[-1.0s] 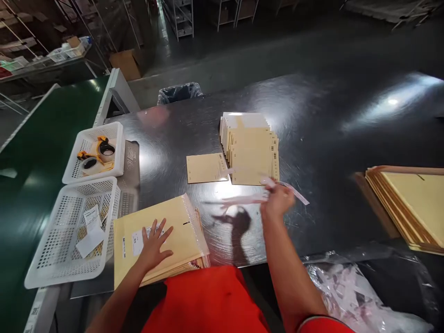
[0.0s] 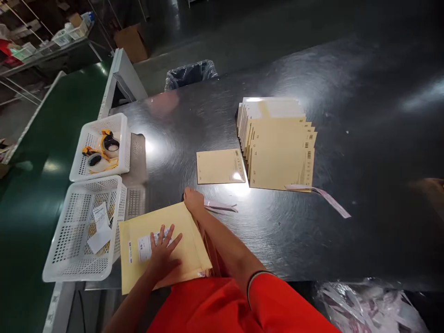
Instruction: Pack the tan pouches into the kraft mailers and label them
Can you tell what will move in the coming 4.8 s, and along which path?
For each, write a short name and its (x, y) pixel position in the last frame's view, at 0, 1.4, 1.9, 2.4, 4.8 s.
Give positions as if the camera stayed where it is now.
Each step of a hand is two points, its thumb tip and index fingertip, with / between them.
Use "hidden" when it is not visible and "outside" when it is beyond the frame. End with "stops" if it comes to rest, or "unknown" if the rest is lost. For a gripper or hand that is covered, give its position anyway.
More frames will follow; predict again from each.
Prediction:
pink adhesive liner strip: (325, 195) (314, 194) hidden hidden hidden
pink adhesive liner strip: (219, 206) (282, 205) hidden hidden hidden
right hand: (187, 199)/(187, 200) (302, 206)/(300, 209) unknown

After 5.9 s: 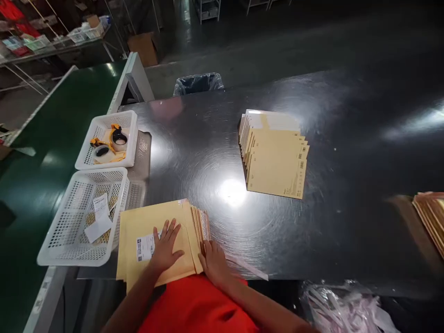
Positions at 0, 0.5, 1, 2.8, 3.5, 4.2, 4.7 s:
tan pouch: (276, 170) (276, 170) (268, 181) hidden hidden hidden hidden
labeled kraft mailer: hidden (156, 239) (153, 242) (170, 248) (166, 247) (161, 245) hidden
bunch of pink liner strips: (246, 266) (273, 247) (298, 229) (258, 243) (241, 251) (232, 258) (268, 203)
right hand: (202, 253)/(201, 243) (260, 198)/(264, 192) (281, 194)/(284, 195) (217, 246)/(219, 249) (201, 246)/(201, 252) (203, 266)/(202, 257) (287, 175)/(293, 174)

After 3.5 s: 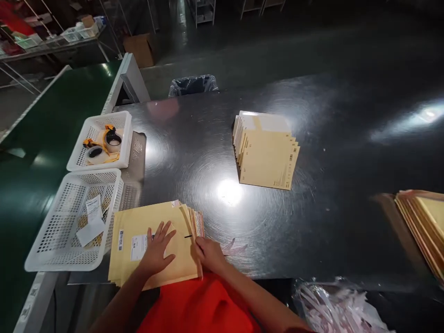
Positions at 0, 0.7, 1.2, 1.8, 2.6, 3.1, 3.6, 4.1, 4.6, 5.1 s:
tan pouch: (268, 164) (268, 164) (271, 163) (250, 189) hidden hidden hidden hidden hidden hidden
labeled kraft mailer: hidden hidden (146, 236) (147, 240) (163, 240) (159, 243) (160, 241) (157, 241) (156, 239) hidden
bunch of pink liner strips: (233, 248) (224, 255) (259, 201) (258, 230) (230, 272) (244, 245) (249, 231) (224, 233) (219, 252) (237, 217)
left hand: (169, 252)/(176, 232) (161, 243)/(155, 228) unknown
right hand: (193, 245)/(194, 250) (196, 264)/(195, 255) (277, 173)/(282, 173) (261, 200)/(260, 198) (193, 256)/(186, 249) (211, 246)/(210, 247) (211, 227)/(215, 227) (184, 226)/(185, 229) (191, 253)/(193, 250) (248, 189)/(248, 190)

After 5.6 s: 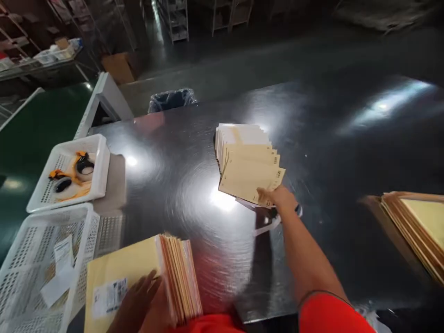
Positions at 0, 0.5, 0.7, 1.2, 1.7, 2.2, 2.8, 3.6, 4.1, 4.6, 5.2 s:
tan pouch: (250, 181) (199, 259) (203, 274) (205, 284) hidden hidden hidden hidden hidden hidden hidden
tan pouch: (251, 155) (251, 155) (251, 155) (251, 155) (251, 155) (251, 155) (251, 155) (251, 155) (251, 170) (241, 196) (200, 288)
labeled kraft mailer: (126, 284) (122, 320) (121, 317) (130, 327) (127, 318) (135, 312) (138, 304) (139, 318) hidden hidden hidden
labeled kraft mailer: hidden hidden hidden hidden hidden hidden hidden hidden (129, 265) (124, 296) (131, 309)
bunch of pink liner strips: (271, 222) (218, 308) (235, 327) (245, 320) (223, 311) (275, 229) (224, 272) (238, 302) (258, 215) (259, 244) (240, 332)
left hand: (144, 298)/(161, 281) (157, 291)/(159, 293) (163, 290)/(165, 291) (175, 296)/(177, 299) (159, 304)/(170, 278) (151, 304)/(162, 285) (155, 302)/(166, 285) unknown
right hand: (259, 190)/(270, 189) (225, 270)/(224, 259) (225, 277)/(221, 264) (213, 278)/(206, 265) (194, 295)/(190, 295) (286, 220)/(273, 221) (180, 285)/(183, 287) (191, 301)/(193, 316) (268, 177)/(275, 177) (255, 204)/(252, 207) (207, 288)/(200, 281)

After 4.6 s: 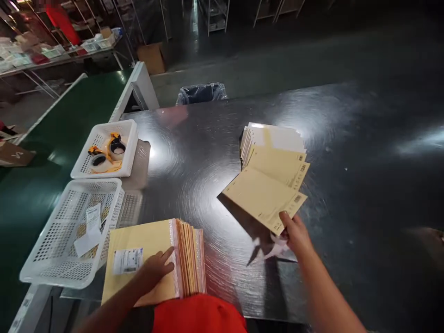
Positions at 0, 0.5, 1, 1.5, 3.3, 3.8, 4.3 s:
tan pouch: (264, 198) (211, 275) hidden hidden hidden hidden hidden
tan pouch: (277, 166) (277, 166) (277, 166) (277, 166) (277, 166) (275, 173) (257, 201)
labeled kraft mailer: (141, 262) (148, 272) (149, 271) (154, 265) (157, 277) hidden hidden
labeled kraft mailer: hidden hidden hidden hidden hidden (148, 239) (143, 263)
bunch of pink liner strips: (276, 248) (246, 318) (240, 275) hidden (239, 285) (280, 219) (271, 264)
left hand: (157, 274)/(170, 271) (185, 281)/(187, 280) (164, 277)/(168, 249) (160, 279)/(166, 252) (131, 270)/(132, 267) unknown
right hand: (279, 208)/(274, 210) (218, 273)/(211, 266) (195, 269)/(192, 270) unknown

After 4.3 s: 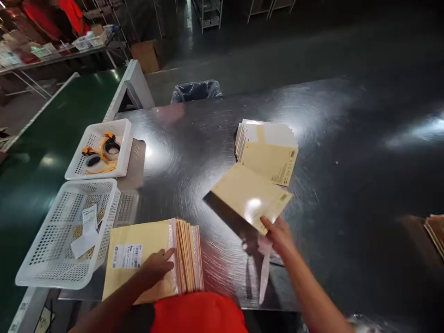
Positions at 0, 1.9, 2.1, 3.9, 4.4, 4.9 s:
tan pouch: (269, 162) (269, 162) (269, 162) (269, 162) (268, 163) (238, 205)
labeled kraft mailer: hidden hidden hidden hidden (146, 237) (138, 265)
bunch of pink liner strips: (265, 257) (287, 213) (295, 221) (233, 286) (266, 202) (258, 261)
left hand: (160, 271)/(170, 267) (156, 279)/(166, 258) (156, 280)/(166, 259) unknown
right hand: (255, 222)/(251, 214) (296, 219)/(275, 209) (247, 225)/(249, 227) (188, 272)/(192, 267) (283, 172)/(287, 173) (248, 225)/(240, 222)

